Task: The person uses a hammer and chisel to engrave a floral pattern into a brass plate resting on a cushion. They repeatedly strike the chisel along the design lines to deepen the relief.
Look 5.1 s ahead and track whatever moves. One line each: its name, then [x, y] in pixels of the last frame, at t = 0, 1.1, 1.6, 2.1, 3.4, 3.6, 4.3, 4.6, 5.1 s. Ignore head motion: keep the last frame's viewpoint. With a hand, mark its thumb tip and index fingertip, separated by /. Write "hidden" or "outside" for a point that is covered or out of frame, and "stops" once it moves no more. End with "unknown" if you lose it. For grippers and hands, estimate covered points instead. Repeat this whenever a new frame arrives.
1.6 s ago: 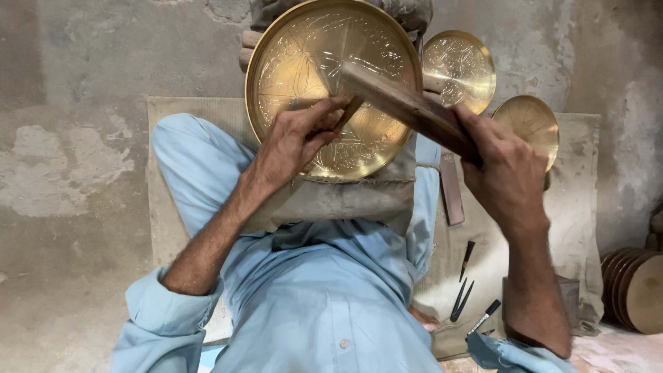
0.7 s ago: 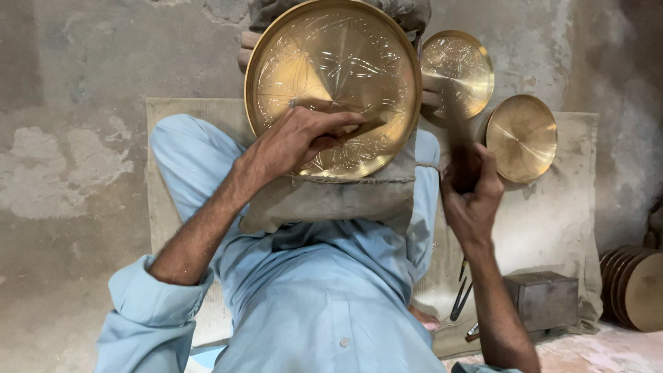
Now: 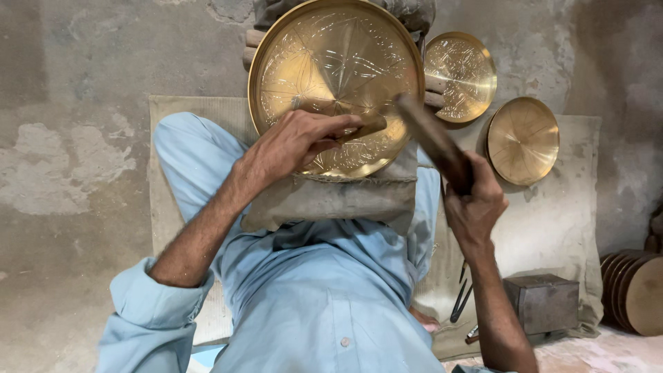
metal engraving chisel: [355, 134] [345, 119] [348, 121] [358, 138] [337, 122] [338, 122] [346, 128] [349, 132] [357, 142]
long wooden mallet stick: [445, 152] [463, 121] [448, 125] [444, 154] [451, 150] [443, 139] [477, 107] [451, 152] [449, 163]
left hand: [335, 146]/[363, 115] [337, 136]/[348, 97] [340, 138]/[355, 98] [339, 149]/[365, 117] [332, 142]/[339, 106] [332, 141]/[339, 106] [334, 145]/[349, 109] [336, 148]/[355, 114] [336, 147]/[364, 123]
right hand: [454, 177]/[465, 156] [461, 155]/[476, 129] [469, 149]/[470, 119] [458, 177]/[463, 152] [449, 182]/[466, 150] [457, 172]/[460, 130] [454, 147]/[471, 120] [448, 173]/[457, 141] [436, 184]/[447, 167]

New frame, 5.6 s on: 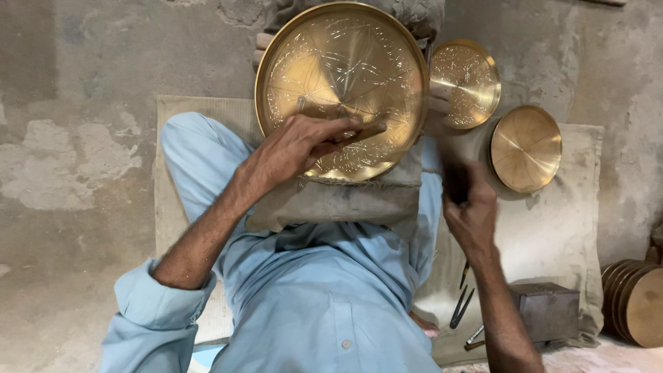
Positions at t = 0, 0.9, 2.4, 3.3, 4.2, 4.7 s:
metal engraving chisel: [355, 138] [347, 125] [359, 140] [342, 117] [345, 123] [352, 132]
long wooden mallet stick: [453, 162] [442, 146] [455, 164] [444, 179] [450, 134] [445, 147]
left hand: [330, 150]/[359, 119] [340, 143]/[350, 108] [339, 151]/[364, 124] [336, 139]/[344, 98] [336, 141]/[348, 103] [337, 147]/[356, 111]
right hand: [447, 183]/[454, 164] [451, 182]/[462, 141] [447, 189]/[470, 166] [442, 209]/[456, 181] [473, 167]/[461, 118] [463, 176]/[459, 133]

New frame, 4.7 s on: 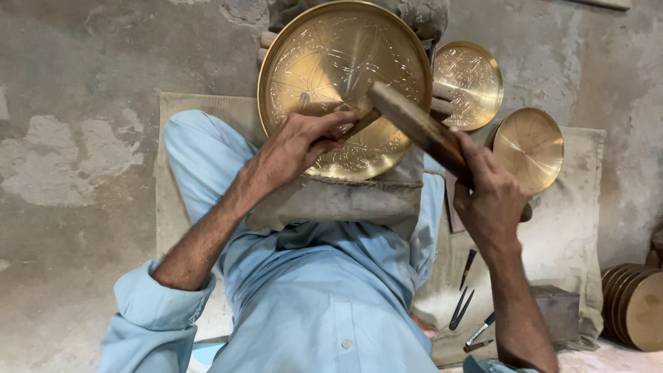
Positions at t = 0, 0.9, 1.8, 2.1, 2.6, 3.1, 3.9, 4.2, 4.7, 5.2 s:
metal engraving chisel: [352, 131] [354, 138] [342, 126] [344, 128] [348, 127] [351, 135] [342, 126] [339, 121] [340, 124] [344, 126]
long wooden mallet stick: [445, 147] [475, 149] [445, 138] [470, 125] [467, 131] [459, 161] [453, 175] [450, 152] [455, 118] [448, 126]
left hand: [338, 146]/[357, 110] [328, 153]/[359, 119] [337, 145]/[348, 106] [338, 146]/[351, 109] [338, 146]/[354, 109] [336, 152]/[360, 119] [337, 143]/[357, 110] [334, 140]/[343, 104] [334, 142]/[344, 104] [334, 146]/[349, 107]
right hand: [462, 177]/[460, 134] [450, 175]/[491, 140] [445, 175]/[459, 131] [457, 162]/[481, 114] [463, 159]/[485, 115] [448, 179]/[472, 142] [451, 195]/[467, 167] [449, 187]/[467, 149] [471, 148]/[473, 95] [458, 163]/[467, 108]

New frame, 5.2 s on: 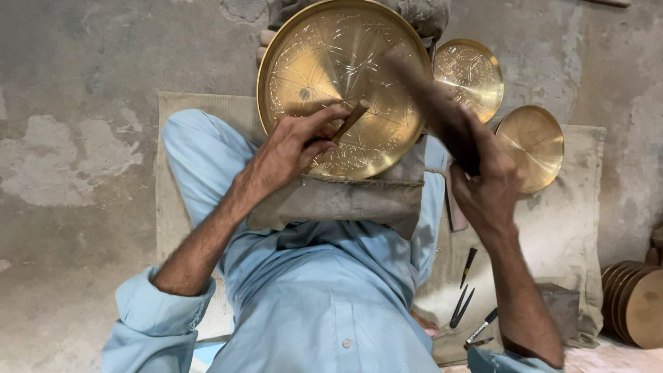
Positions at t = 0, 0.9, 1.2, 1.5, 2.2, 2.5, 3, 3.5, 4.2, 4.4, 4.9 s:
metal engraving chisel: [345, 125] [355, 136] [350, 132] [347, 128] [344, 128] [348, 133] [358, 143] [342, 124] [341, 124] stops
long wooden mallet stick: [450, 125] [441, 162] [439, 143] [448, 134] [450, 130] [461, 141] [465, 176] [435, 199] [439, 150] [441, 152] [443, 134]
left hand: [335, 145]/[350, 106] [334, 151]/[360, 120] [335, 149]/[354, 114] [335, 146]/[350, 111] [336, 145]/[350, 109] [335, 150]/[353, 114] [335, 154]/[363, 127] [330, 146]/[347, 111] [331, 147]/[344, 109] stops
right hand: [459, 162]/[469, 108] [444, 174]/[455, 137] [457, 174]/[452, 129] [458, 162]/[465, 119] [449, 169]/[470, 115] [451, 174]/[479, 125] [440, 200]/[479, 163] [432, 224]/[449, 182] [446, 181]/[445, 131] [445, 182]/[449, 131] [459, 168]/[454, 118]

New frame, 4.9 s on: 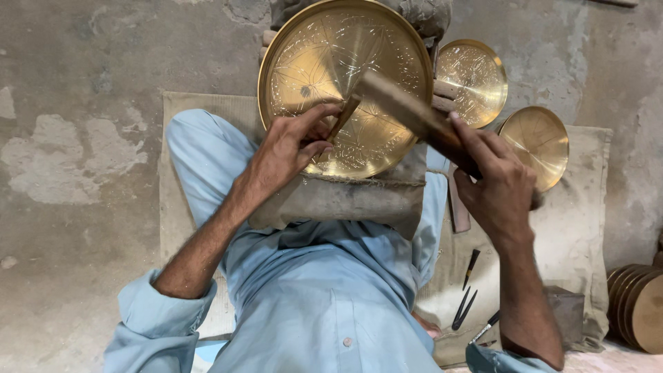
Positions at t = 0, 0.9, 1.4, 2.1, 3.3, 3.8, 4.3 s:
metal engraving chisel: [339, 122] [347, 127] [338, 122] [346, 127] [332, 118] [331, 118] [312, 100]
long wooden mallet stick: [445, 136] [440, 154] [440, 149] [444, 147] [457, 117] [452, 111] [507, 150]
left hand: [333, 146]/[343, 107] [334, 148]/[348, 114] [334, 148]/[342, 106] [333, 149]/[348, 115] [327, 142]/[331, 105] [327, 144]/[332, 104] [324, 126]/[297, 75]
right hand: [461, 169]/[456, 119] [451, 185]/[448, 137] [455, 181]/[448, 128] [456, 179]/[453, 129] [454, 158]/[467, 100] [452, 147]/[459, 106] [414, 183]/[431, 157]

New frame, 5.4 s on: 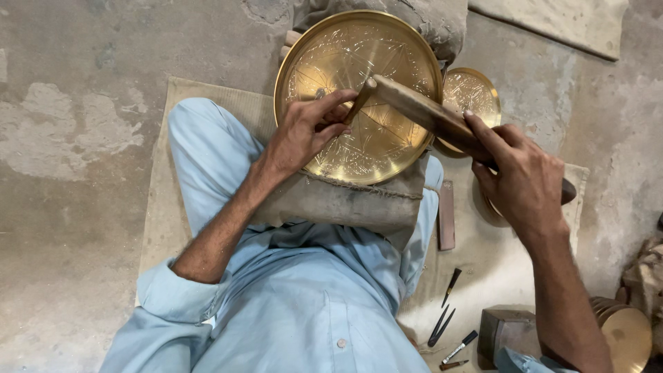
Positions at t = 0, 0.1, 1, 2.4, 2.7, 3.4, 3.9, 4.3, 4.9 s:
metal engraving chisel: [355, 108] [355, 107] [341, 107] [345, 108] [343, 106] [332, 110] [326, 112] [351, 111] [353, 112]
long wooden mallet stick: [466, 135] [471, 125] [456, 85] [472, 115] [472, 124] [462, 94] [455, 86] [475, 109] [477, 105]
left hand: [347, 127]/[357, 92] [347, 128]/[356, 91] [344, 127]/[339, 95] [343, 129]/[344, 94] [343, 130]/[341, 91] [340, 127]/[330, 95] [338, 128]/[322, 104] [344, 131]/[348, 96] [345, 128]/[355, 97]
right hand: [475, 167]/[470, 121] [479, 161]/[480, 109] [476, 129]/[478, 70] [485, 139]/[466, 90] [482, 145]/[463, 99] [477, 108]/[456, 66] [470, 94]/[431, 58] [485, 128]/[467, 83] [491, 118]/[486, 75]

